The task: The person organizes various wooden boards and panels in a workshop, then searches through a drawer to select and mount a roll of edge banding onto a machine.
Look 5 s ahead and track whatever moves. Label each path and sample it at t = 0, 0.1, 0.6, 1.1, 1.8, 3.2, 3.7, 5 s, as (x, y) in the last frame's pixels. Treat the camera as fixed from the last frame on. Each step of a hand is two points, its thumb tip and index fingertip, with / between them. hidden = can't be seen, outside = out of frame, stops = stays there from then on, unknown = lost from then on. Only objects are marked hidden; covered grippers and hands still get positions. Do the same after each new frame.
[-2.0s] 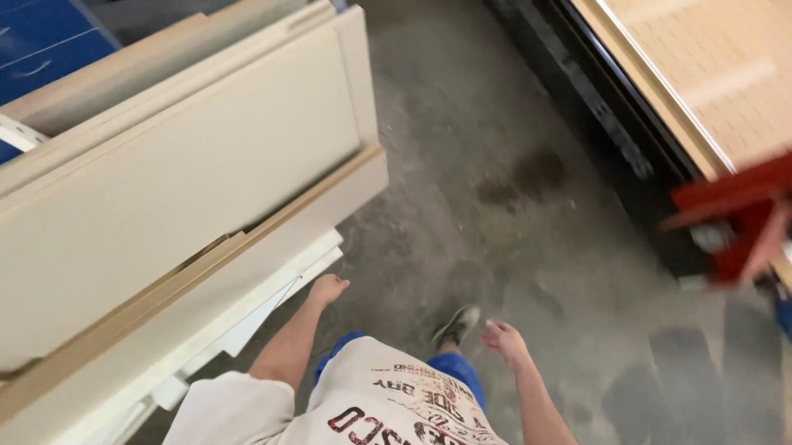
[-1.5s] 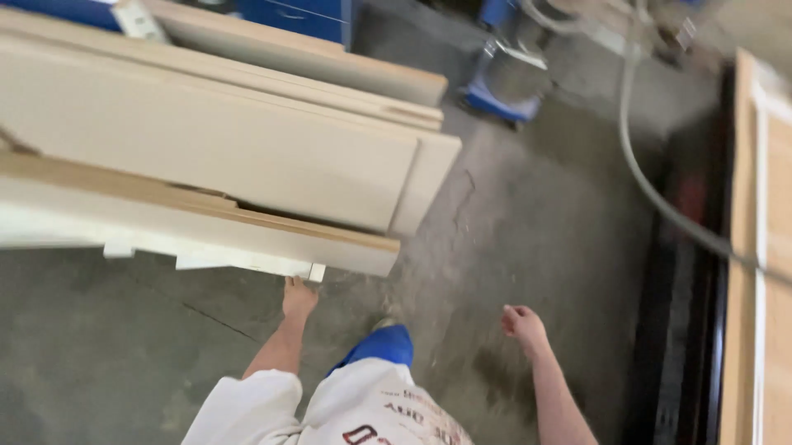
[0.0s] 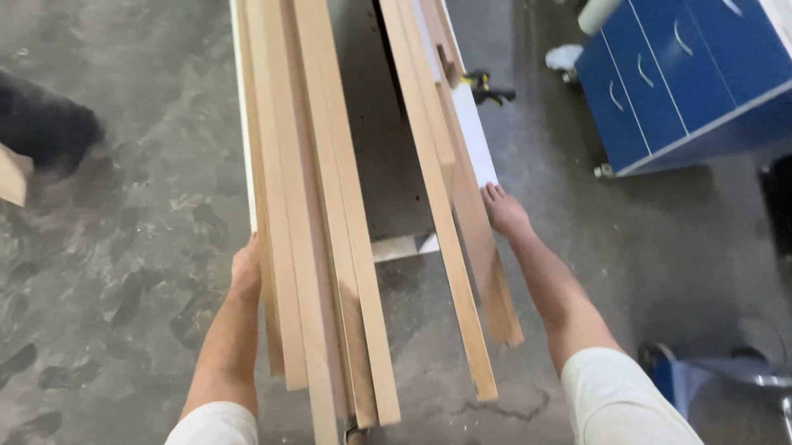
white cart loaded with wooden boards: (371, 161) (374, 161) (369, 148) (354, 130) (294, 44) outside outside outside
left hand: (261, 249)/(263, 231) (264, 249)/(265, 228) (265, 237)/(268, 220) (254, 207)/(254, 191) (181, 93)/(191, 88) outside outside outside
right hand: (492, 211)/(483, 188) (492, 208)/(483, 185) (490, 201)/(481, 172) (478, 175)/(468, 148) (425, 126)/(419, 94) outside outside outside

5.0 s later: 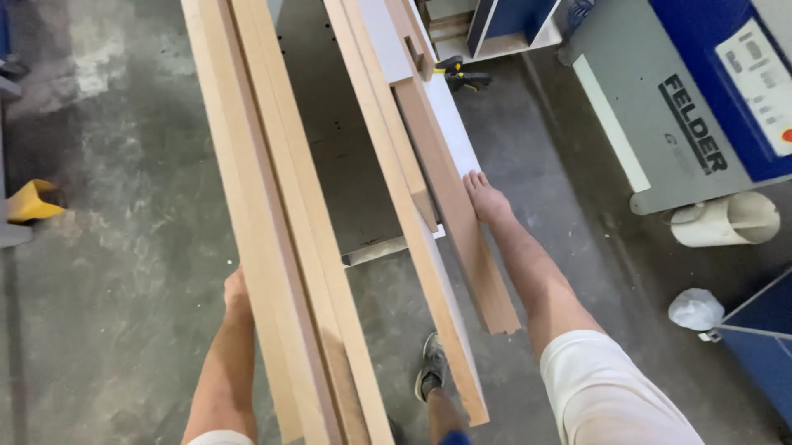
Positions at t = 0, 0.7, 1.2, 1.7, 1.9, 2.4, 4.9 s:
white cart loaded with wooden boards: (337, 167) (345, 135) (394, 157) stops
left hand: (252, 273)/(256, 254) (258, 238)/(265, 224) unknown
right hand: (481, 199)/(468, 174) (506, 206)/(508, 199) outside outside outside outside outside

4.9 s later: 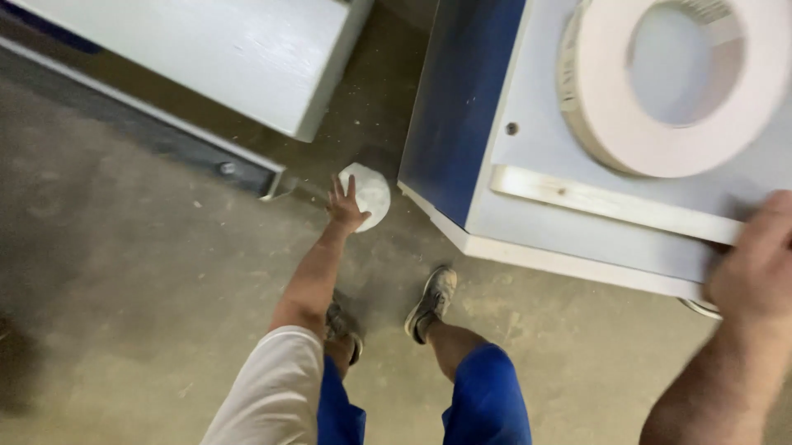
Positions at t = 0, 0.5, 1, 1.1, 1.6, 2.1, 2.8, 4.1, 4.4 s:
crumpled white plastic bag: (364, 197) (372, 107) hidden hidden hidden hidden hidden hidden hidden
blue wheeled drawer cabinet: (606, 136) (606, 136) (606, 136) (606, 136) (606, 136) (687, 67) (652, 77) (671, 118) (668, 111)
left hand: (369, 216)/(354, 181) (364, 130)/(359, 111) (357, 87)/(350, 82) (360, 121)/(353, 119) outside/(522, 436) (564, 247)/(499, 210) (572, 152)/(517, 155) (605, 155)/(543, 149) (602, 157)/(528, 157)

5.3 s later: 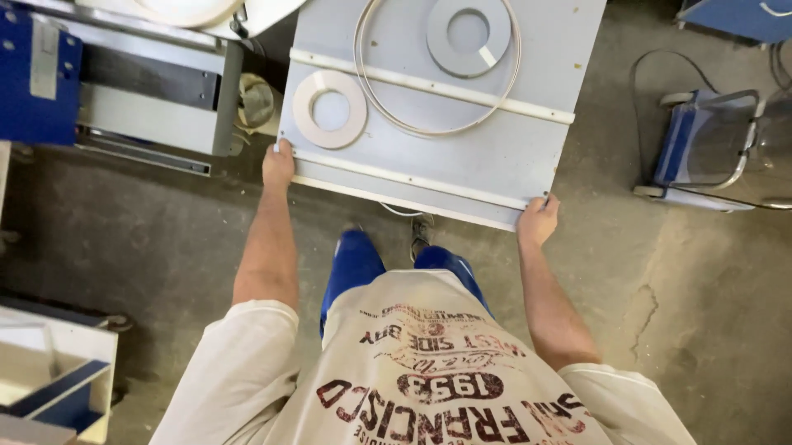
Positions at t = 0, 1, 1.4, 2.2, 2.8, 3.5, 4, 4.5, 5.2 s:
blue wheeled drawer cabinet: (436, 99) (420, 105) (415, 137) stops
blue-fronted drawer: hidden hidden hidden (404, 220) (397, 243) (393, 252) (388, 260) stops
pale pink edge banding roll: (329, 110) (329, 110) (329, 110) (329, 110) (329, 110) (329, 110) (329, 110) (326, 116) (349, 213)
left hand: (286, 153)/(282, 156) (293, 172)/(273, 176) (332, 255)/(321, 248) (330, 256)/(324, 248) (338, 276)/(331, 268) (336, 294)/(327, 289) (349, 184)/(347, 173) (346, 146)/(333, 137) (358, 253)/(355, 228)
right hand: (542, 198)/(546, 194) (434, 238)/(438, 228) (392, 225)/(404, 216) (397, 234)/(396, 233) (409, 297)/(415, 290) (404, 311)/(408, 303) (480, 183)/(484, 189) (490, 173)/(492, 185) (486, 176)/(489, 185)

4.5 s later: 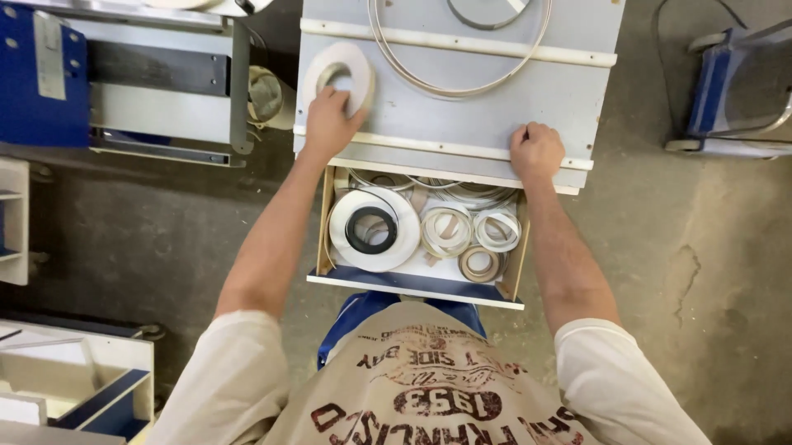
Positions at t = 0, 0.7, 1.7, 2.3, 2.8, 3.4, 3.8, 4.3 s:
pale pink edge banding roll: (340, 82) (378, 181) (447, 208) (381, 238) (440, 257) stops
loose beige edge banding coil: (459, 25) (459, 25) (459, 25) (459, 25) (459, 25) (459, 25) (459, 25) (462, 6)
left hand: (364, 114)/(349, 106) (391, 226)/(385, 199) (440, 234)/(453, 218) (395, 271)/(393, 255) (431, 275)/(434, 274) (454, 232)/(454, 228) (491, 42)/(495, 4) (461, 102)/(454, 98)
right hand: (525, 128)/(528, 141) (520, 132)/(524, 143) (513, 127)/(517, 140) (514, 126)/(520, 137) (517, 123)/(520, 138) (506, 126)/(515, 137) (509, 134)/(517, 143) (506, 136)/(514, 144)

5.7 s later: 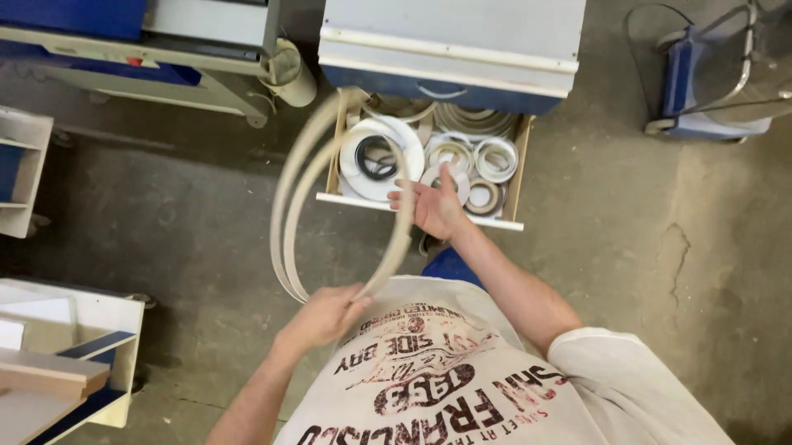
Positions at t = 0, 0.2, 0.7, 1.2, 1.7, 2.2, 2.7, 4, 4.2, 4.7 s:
loose beige edge banding coil: (343, 204) (352, 307) (376, 427) (371, 373) (359, 403) (354, 415) (339, 408) (454, 122) (471, 110) (474, 103)
left hand: (367, 303)/(367, 304) (367, 371)/(359, 366) outside (350, 395)/(341, 402) (344, 384)/(332, 406) (339, 385)/(330, 404) (356, 397)/(343, 406) (416, 193)/(419, 176) (408, 209)/(404, 198) (396, 226)/(389, 228)
right hand: (447, 165)/(398, 183) (393, 235)/(381, 250) (402, 242)/(402, 239) (431, 246)/(431, 240) (421, 304)/(400, 290) (410, 353)/(393, 329) (401, 360)/(390, 342) (468, 181)/(464, 175) (481, 164)/(477, 160) (476, 157)/(479, 153)

